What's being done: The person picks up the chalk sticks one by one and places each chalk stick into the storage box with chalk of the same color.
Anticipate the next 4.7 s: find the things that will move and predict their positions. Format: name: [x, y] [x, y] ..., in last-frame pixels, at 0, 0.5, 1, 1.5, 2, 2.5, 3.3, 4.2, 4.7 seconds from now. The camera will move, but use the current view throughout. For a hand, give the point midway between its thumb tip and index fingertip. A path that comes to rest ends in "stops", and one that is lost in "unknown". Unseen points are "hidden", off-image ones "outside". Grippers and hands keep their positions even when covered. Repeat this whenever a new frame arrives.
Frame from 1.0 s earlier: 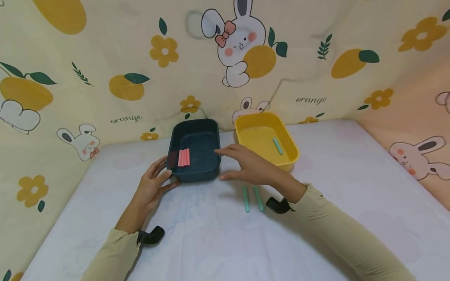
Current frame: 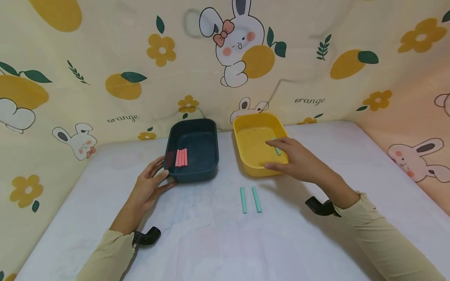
left hand: [171, 163] [171, 162] [171, 163] [170, 163] [167, 154] [207, 170] [243, 197] [248, 200] [245, 196]
right hand: [270, 156] [282, 151] [288, 150] stops

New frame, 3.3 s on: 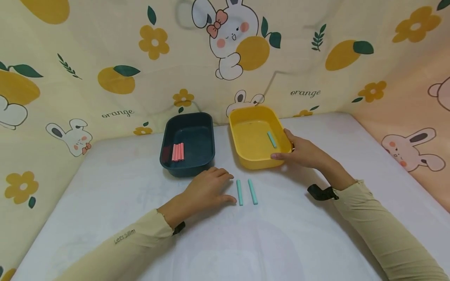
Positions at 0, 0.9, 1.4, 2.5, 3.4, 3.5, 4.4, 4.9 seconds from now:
green chalk stick: [240, 193] [240, 192] [237, 188] [239, 164] [255, 141] [258, 140] [270, 136] [270, 139]
left hand: [239, 190] [244, 193] [241, 189] [243, 165] [258, 142] [262, 140] [273, 137] [274, 143]

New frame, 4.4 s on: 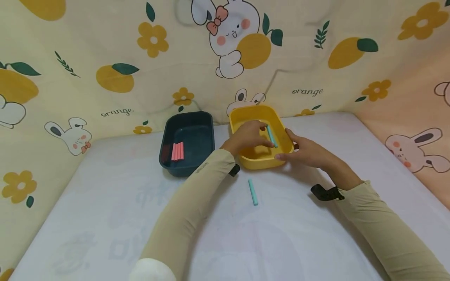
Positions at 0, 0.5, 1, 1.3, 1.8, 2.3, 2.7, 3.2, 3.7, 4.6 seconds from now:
left hand: [274, 137] [275, 143] [274, 141] [275, 141] [276, 140] [275, 141] [276, 136] [269, 133] [252, 149] [258, 189]

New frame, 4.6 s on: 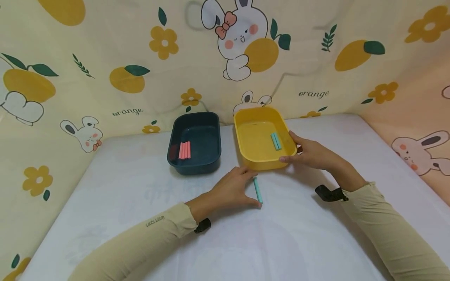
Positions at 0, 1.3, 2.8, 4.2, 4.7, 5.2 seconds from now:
green chalk stick: [258, 190] [257, 190] [250, 166] [264, 154] [266, 145] [267, 140]
left hand: [263, 189] [261, 191] [254, 166] [267, 155] [269, 146] [270, 141]

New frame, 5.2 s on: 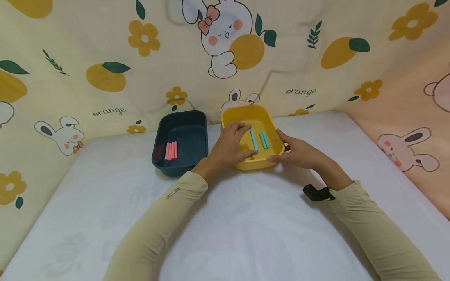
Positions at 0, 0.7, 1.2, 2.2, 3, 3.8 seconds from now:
left hand: [258, 140] [262, 139] [266, 141] [265, 141] [266, 127] [243, 149]

